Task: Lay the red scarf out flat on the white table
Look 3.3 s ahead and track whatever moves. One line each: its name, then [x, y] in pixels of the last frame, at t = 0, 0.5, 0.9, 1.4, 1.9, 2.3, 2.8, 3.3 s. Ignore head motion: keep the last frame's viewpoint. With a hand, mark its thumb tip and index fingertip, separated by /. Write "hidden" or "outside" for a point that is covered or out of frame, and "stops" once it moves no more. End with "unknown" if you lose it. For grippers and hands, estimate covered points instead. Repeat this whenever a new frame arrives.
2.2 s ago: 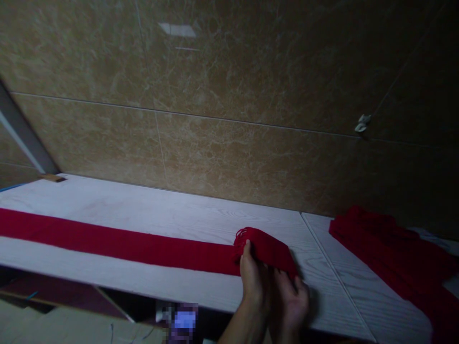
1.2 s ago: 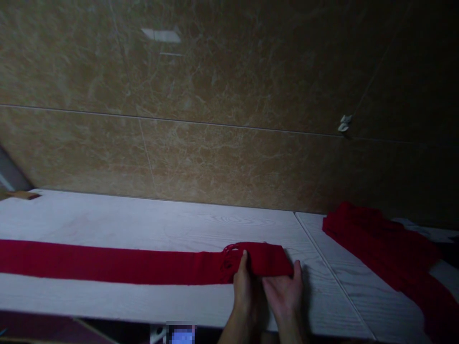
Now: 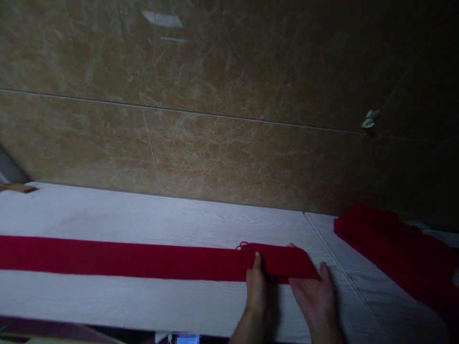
left hand: [259, 250]/[270, 250] [258, 248]/[269, 256] [258, 248]/[267, 253] [250, 245]/[258, 252] [246, 245]/[253, 253] [233, 244]/[238, 249] unknown
right hand: [319, 260]/[296, 247] [323, 267]/[299, 250] [326, 269]/[299, 250] [329, 269]/[302, 249] [329, 269]/[302, 250] [331, 271]/[302, 250] [331, 270]/[304, 249] [335, 273]/[307, 251]

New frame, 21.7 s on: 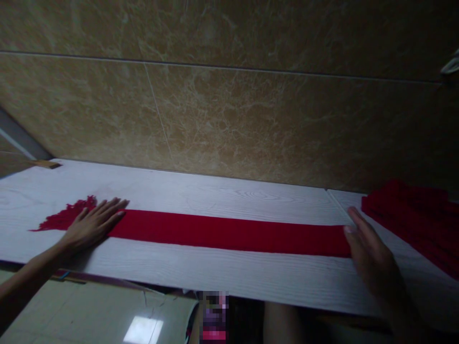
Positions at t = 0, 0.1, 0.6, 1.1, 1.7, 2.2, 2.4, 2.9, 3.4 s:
left hand: [114, 229]/[126, 210] [113, 229]/[126, 211] [122, 220]/[130, 204] [144, 200]/[147, 188] [212, 213]/[215, 201] [240, 214]/[242, 218] [241, 215]/[243, 218] [235, 211]/[236, 216] [234, 213]/[236, 216]
right hand: [346, 236]/[348, 211] [329, 226]/[328, 208] [311, 229]/[310, 216] [321, 223]/[316, 214] [271, 216]/[268, 203] [247, 220]/[245, 208] [248, 220]/[243, 209] stops

